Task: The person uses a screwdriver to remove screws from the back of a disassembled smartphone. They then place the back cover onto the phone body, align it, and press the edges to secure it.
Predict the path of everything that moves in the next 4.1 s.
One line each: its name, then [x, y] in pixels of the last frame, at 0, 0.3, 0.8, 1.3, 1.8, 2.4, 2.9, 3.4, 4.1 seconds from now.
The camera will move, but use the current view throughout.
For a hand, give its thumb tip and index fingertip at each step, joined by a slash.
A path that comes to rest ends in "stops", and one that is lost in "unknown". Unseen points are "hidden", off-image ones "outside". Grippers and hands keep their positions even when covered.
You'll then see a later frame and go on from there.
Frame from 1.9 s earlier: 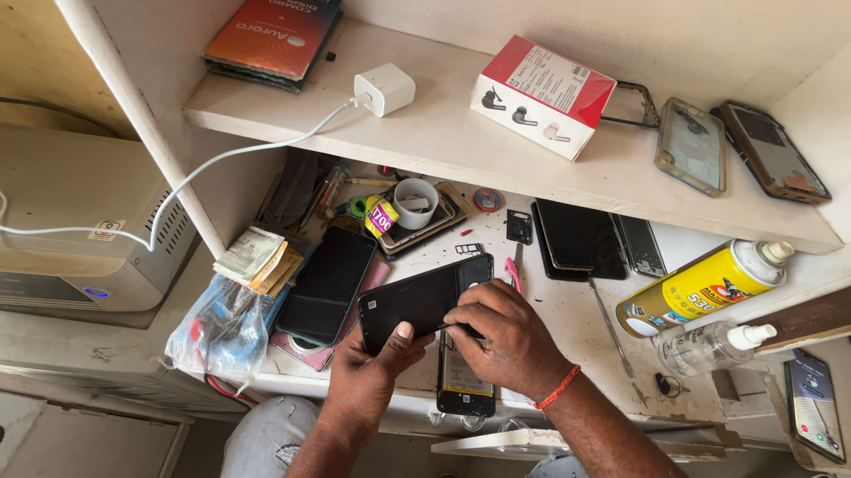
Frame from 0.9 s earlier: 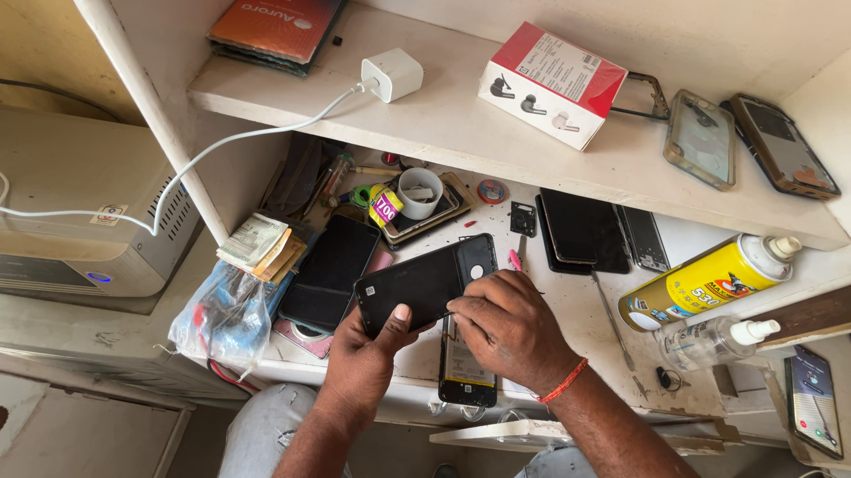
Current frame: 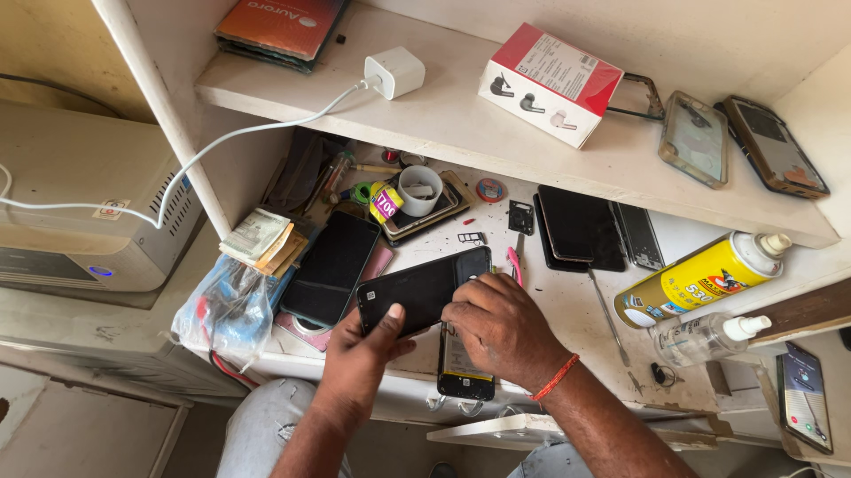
black phone back cover: [422, 292] [415, 295] [415, 297] [411, 293] [391, 280] [389, 280] [392, 281] [405, 283] [410, 287]
opened smartphone body: [465, 361] [465, 361] [465, 361] [465, 361] [465, 361] [478, 301] [486, 315] [434, 312] [424, 302]
left hand: [397, 307]/[406, 303] [393, 306]/[400, 305] [390, 311]/[398, 309] [384, 312]/[393, 309] [371, 308]/[376, 302] [373, 309]/[380, 304] [382, 312]/[386, 303] [397, 317]/[394, 294] [405, 321]/[407, 298]
right hand: [458, 320]/[453, 317] [457, 323]/[449, 315] [458, 323]/[443, 318] [501, 317]/[495, 299] [502, 374]/[494, 384] [488, 328]/[503, 329] [503, 318]/[489, 306] [450, 314]/[445, 300] [435, 309]/[441, 303]

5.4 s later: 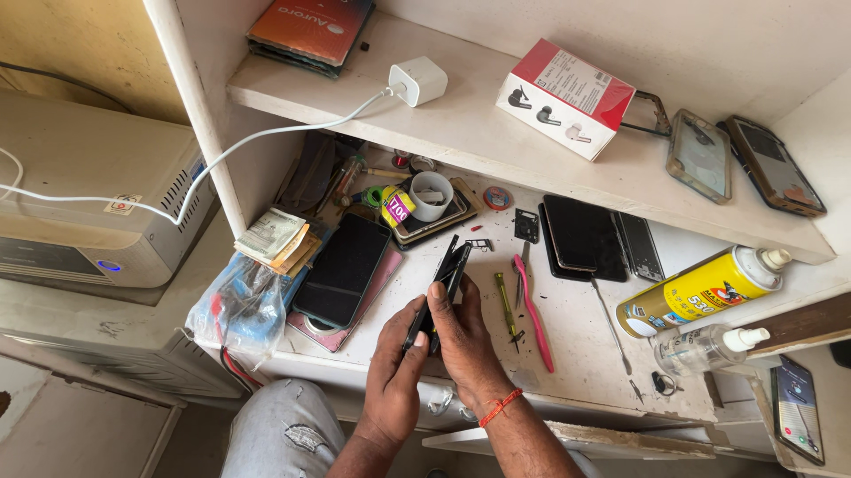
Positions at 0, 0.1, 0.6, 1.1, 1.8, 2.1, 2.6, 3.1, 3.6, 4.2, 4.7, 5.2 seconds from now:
opened smartphone body: [449, 285] [445, 289] [445, 297] [434, 297] [422, 299] [422, 300] [427, 292] [434, 282] [436, 285] [440, 303] [442, 310] [428, 317]
left hand: [421, 342]/[421, 304] [424, 347]/[424, 303] [426, 367]/[427, 304] [430, 333]/[426, 305] [405, 328]/[412, 313] [428, 346]/[420, 322] [426, 332]/[415, 311] [410, 323]/[402, 292] [409, 313]/[403, 294] [385, 292]/[400, 284] [386, 298]/[406, 290] [396, 303]/[411, 293]
right hand: [436, 289]/[451, 271] [438, 291]/[453, 273] [426, 304]/[455, 275] [456, 289]/[459, 286] [478, 289]/[476, 285] [474, 290]/[476, 285] [454, 307]/[460, 299] [459, 301]/[468, 298] [502, 289]/[492, 290] [496, 286]/[496, 275] [481, 300]/[483, 287] [458, 308]/[452, 298]

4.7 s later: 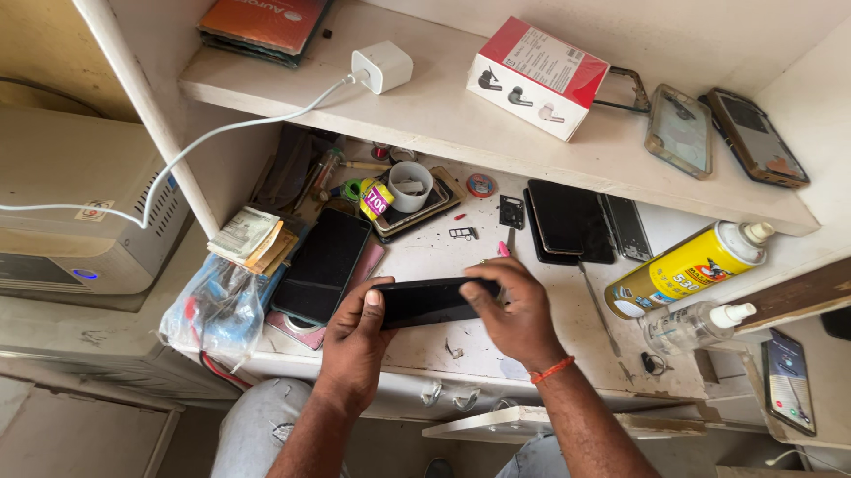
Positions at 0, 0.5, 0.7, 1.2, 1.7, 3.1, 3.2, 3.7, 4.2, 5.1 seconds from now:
black phone back cover: [432, 284] [413, 292] [409, 300] [448, 270] [458, 275] [427, 314] [426, 312] [434, 270] [450, 277] [444, 315]
opened smartphone body: [432, 301] [417, 309] [413, 316] [447, 289] [456, 297] [427, 318] [426, 316] [436, 290] [452, 296] [444, 316]
left hand: [373, 293]/[394, 283] [383, 297]/[399, 286] [394, 307]/[400, 288] [430, 293]/[421, 273] [447, 283]/[443, 263] [401, 313]/[408, 303] [401, 312]/[407, 302] [413, 287]/[407, 267] [443, 292]/[433, 266] [430, 333]/[423, 314]
right hand: [469, 290]/[471, 276] [445, 298]/[438, 289] [417, 300]/[415, 291] [469, 278]/[474, 247] [459, 277]/[466, 264] [452, 307]/[458, 300] [452, 304]/[457, 298] [456, 288]/[460, 282] [470, 270]/[469, 261] [477, 243]/[471, 229]

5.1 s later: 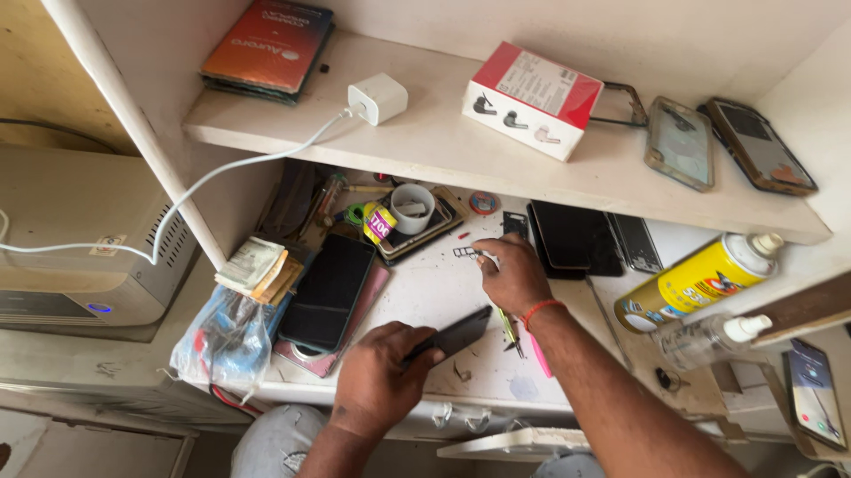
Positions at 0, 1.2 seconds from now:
right hand: [483, 259]/[477, 245] [508, 312]/[490, 309]

